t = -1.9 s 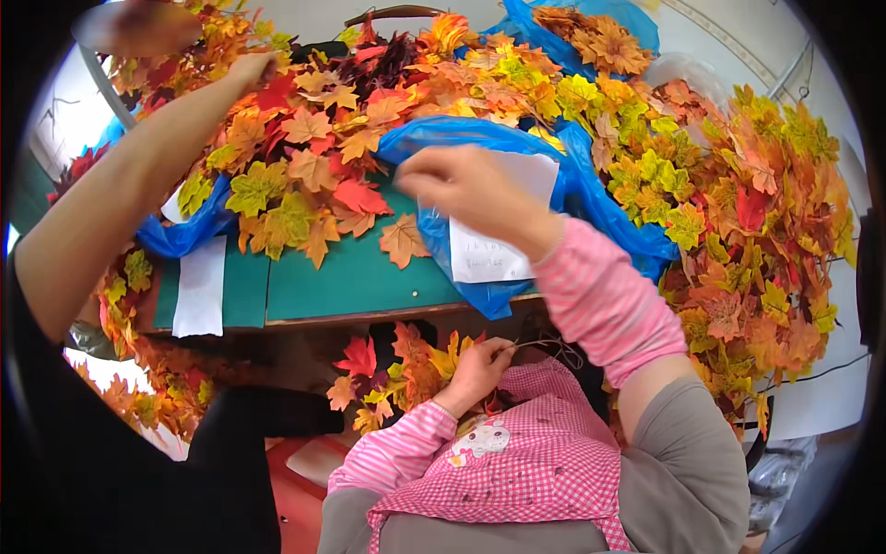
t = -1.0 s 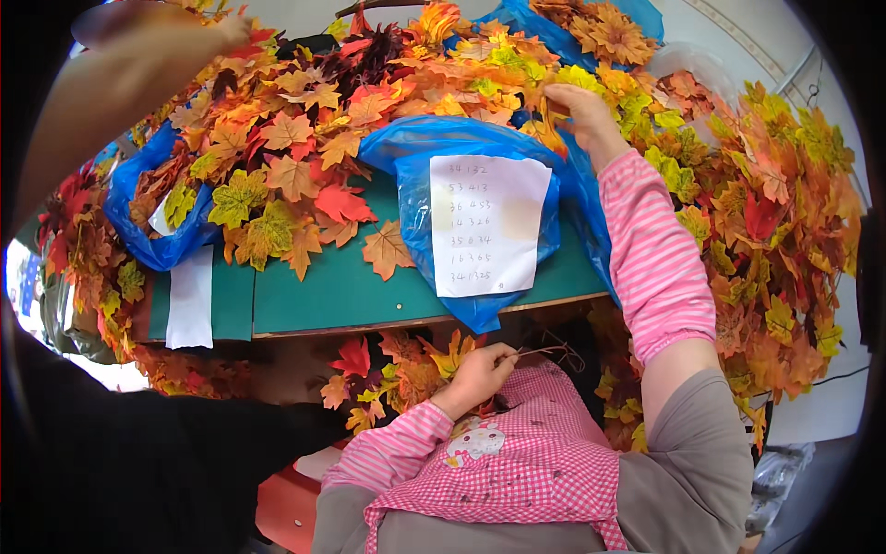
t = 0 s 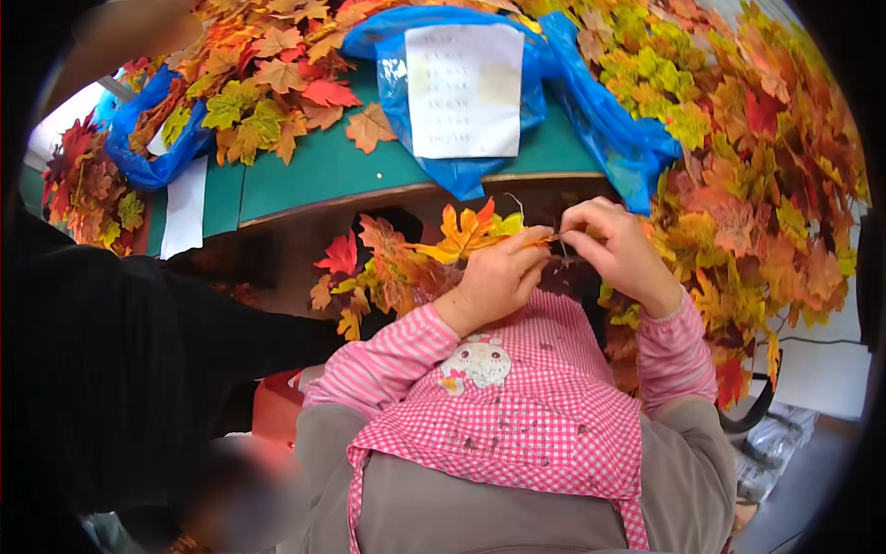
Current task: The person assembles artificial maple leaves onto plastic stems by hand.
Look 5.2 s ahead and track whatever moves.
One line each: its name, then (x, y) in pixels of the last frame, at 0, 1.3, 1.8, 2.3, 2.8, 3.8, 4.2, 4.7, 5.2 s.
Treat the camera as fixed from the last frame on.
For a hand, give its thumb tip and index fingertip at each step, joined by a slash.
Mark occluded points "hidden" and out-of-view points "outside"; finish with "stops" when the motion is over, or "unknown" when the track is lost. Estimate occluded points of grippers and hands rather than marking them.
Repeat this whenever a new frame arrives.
plastic branch with maple leaves: (422, 263) (409, 271) (409, 274) (409, 274) (410, 274) (393, 271) (399, 270) (425, 273) (415, 272)
yellow maple leaf with orange tips: hidden (549, 253) (547, 253) (539, 251) (576, 251) (535, 260) (543, 255) (530, 260) (515, 247)
left hand: (540, 267)/(547, 253) (508, 239)/(511, 235) (508, 243)/(510, 242) (508, 244)/(510, 244) (507, 241)/(507, 238) (503, 241)/(503, 232) (518, 247)/(517, 237) (506, 248)/(516, 253) (496, 245)/(504, 250)
right hand: (573, 236)/(570, 228) (538, 225)/(529, 221) (538, 228)/(531, 223) (537, 231)/(531, 226) (525, 241)/(518, 232) (537, 239)/(533, 241) (540, 235)/(532, 232) (551, 202)/(549, 199) (643, 110)/(652, 95)

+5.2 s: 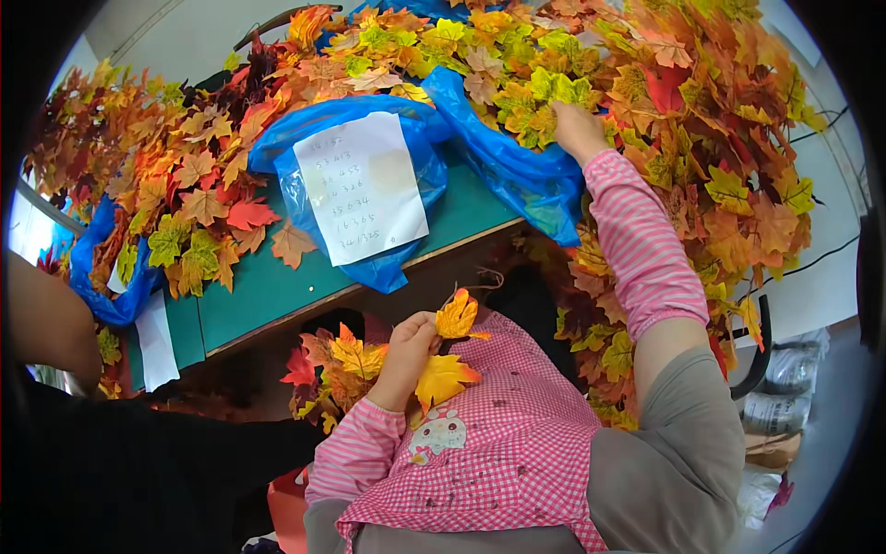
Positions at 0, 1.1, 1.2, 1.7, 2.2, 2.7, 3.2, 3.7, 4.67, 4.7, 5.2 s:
yellow maple leaf with orange tips: (457, 316) (468, 315) (469, 317) (466, 320) (481, 323) (485, 328) (471, 318) (477, 317) hidden hidden hidden
yellow-green maple leaf: hidden (546, 83) (546, 83) (536, 80) (538, 88) (559, 141) (495, 300) (517, 277) (477, 332) stops
yellow-green maple leaf: hidden hidden hidden hidden (541, 142) (552, 158) (570, 191) stops
left hand: (438, 320)/(447, 322) (446, 322)/(456, 326) (447, 324)/(457, 326) (446, 327)/(458, 329) (456, 329)/(464, 331) (462, 332)/(466, 333) (448, 328)/(447, 326) (454, 323)/(450, 318) (443, 319)/(442, 315) stops
right hand: (549, 131)/(554, 111) (529, 112)/(531, 101) (526, 110)/(528, 101) (530, 87)/(530, 84) (547, 99)/(550, 105) (573, 105)/(565, 101) (483, 274)/(477, 269) (499, 245)/(494, 242) (463, 304)/(456, 299) stops

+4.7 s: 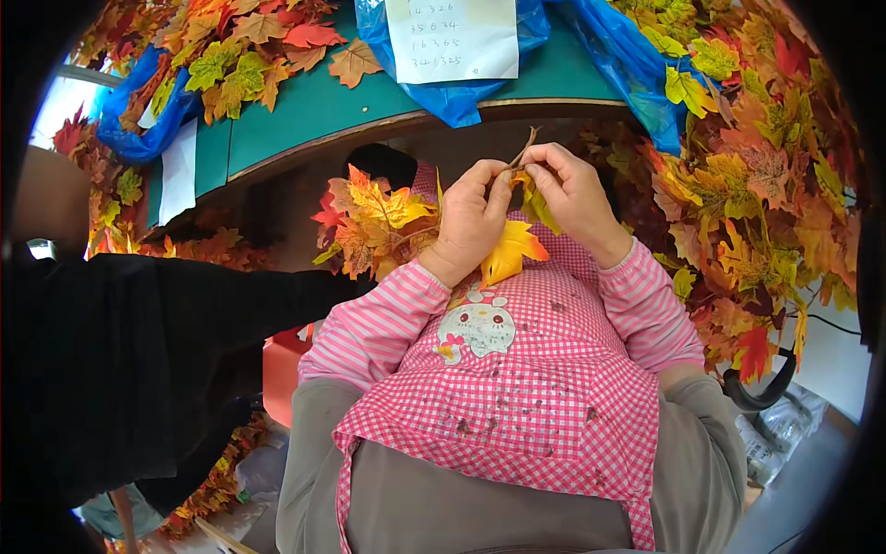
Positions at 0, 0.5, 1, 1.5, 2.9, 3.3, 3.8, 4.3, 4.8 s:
plastic branch with maple leaves: (404, 222) (406, 218) (404, 218) (406, 217) (451, 211) (452, 208) (446, 209) (440, 200) (445, 194)
yellow-green maple leaf: (540, 204) (540, 204) (530, 207) (527, 205) (593, 179) (594, 173) stops
left hand: (508, 178)/(508, 173) (511, 177)/(512, 174) (511, 182)/(512, 178) (508, 182)/(510, 179) (446, 160)/(454, 148) (475, 188)/(479, 177) (482, 191)/(485, 187) (501, 172)/(493, 169) (518, 167)/(509, 164)
right hand: (534, 166)/(528, 160) (538, 165)/(532, 159) (532, 173)/(528, 167) (530, 170)/(526, 165) (591, 141)/(578, 136) (590, 139)/(578, 138) (583, 145)/(572, 144) (583, 139)/(572, 139) (580, 135)/(569, 136)

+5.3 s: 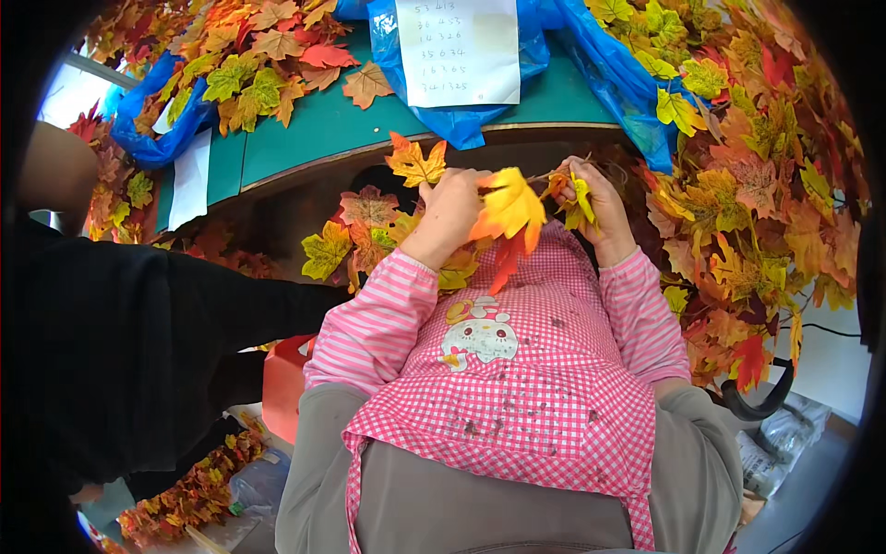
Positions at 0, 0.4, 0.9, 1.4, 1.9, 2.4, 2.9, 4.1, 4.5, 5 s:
plastic branch with maple leaves: (450, 215) (437, 219) (434, 221) (430, 220) (419, 220) (454, 212) (425, 219) (408, 220) stops
yellow-green maple leaf: (580, 198) (575, 210) (564, 222) (560, 222) (551, 229) (551, 232) (534, 253) (527, 249) (522, 244) (528, 253)
left hand: (498, 193)/(499, 179) (478, 191)/(488, 185) (519, 211)/(512, 204) (519, 201)/(510, 201) (515, 203)/(505, 200) (482, 233)/(470, 214) (537, 189)/(533, 182) (528, 216)/(531, 210) (524, 213)/(527, 208) (529, 223)/(530, 217)
right hand: (578, 162)/(565, 163) (569, 167)/(556, 166) (555, 180)/(542, 180) (552, 179)/(541, 174) (541, 184)/(529, 180) (539, 186)/(528, 186) (522, 200)/(512, 197) outside outside outside

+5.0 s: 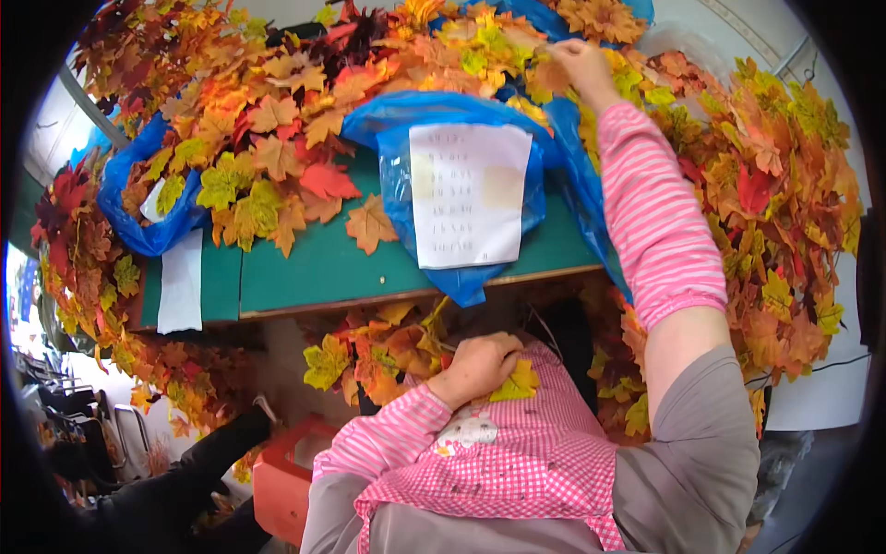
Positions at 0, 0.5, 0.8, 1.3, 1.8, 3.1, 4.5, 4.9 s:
yellow-green maple leaf: (516, 381) (526, 386) (524, 366) (526, 358) (520, 365) (499, 383) hidden hidden
pale peach maple leaf: (533, 48) (575, 298) (550, 343) (544, 329) hidden (523, 373) (535, 407) (488, 367)
left hand: (517, 354)/(518, 347) (524, 356)/(522, 349) (511, 332)/(511, 323) (509, 333)/(508, 324) (505, 330)/(505, 323) (507, 349)/(510, 338) (529, 391)/(536, 381) (482, 350)/(484, 341)
right hand: (548, 47)/(553, 48) (567, 267)/(568, 271) (531, 317)/(532, 321) (534, 317)/(527, 314) (524, 321)/(516, 315) (535, 328)/(531, 315) (493, 347)/(483, 349) (510, 329)/(512, 315)

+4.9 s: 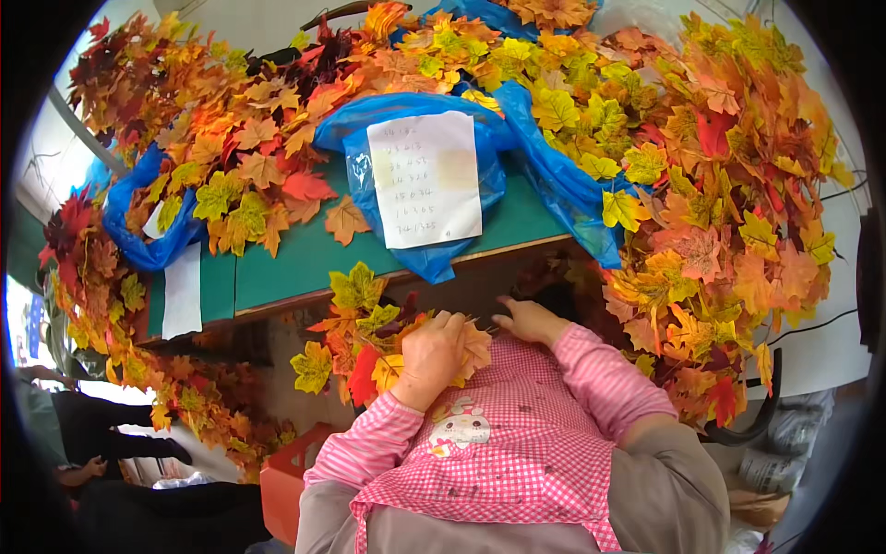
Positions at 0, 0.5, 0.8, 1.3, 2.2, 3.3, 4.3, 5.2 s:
pale peach maple leaf: (473, 349) (470, 348) (480, 347) (480, 352) (487, 353) (487, 348) (490, 360) (471, 363)
salmon orange maple leaf: hidden hidden hidden hidden (534, 59) (506, 326) (497, 336) (464, 335)
right hand: (497, 314)/(500, 302) (515, 277)/(505, 280) (568, 113)/(562, 97) (474, 77)/(473, 75) (544, 76)/(541, 65) (498, 300)/(496, 296) (489, 310)/(485, 304) (479, 338)/(470, 316)

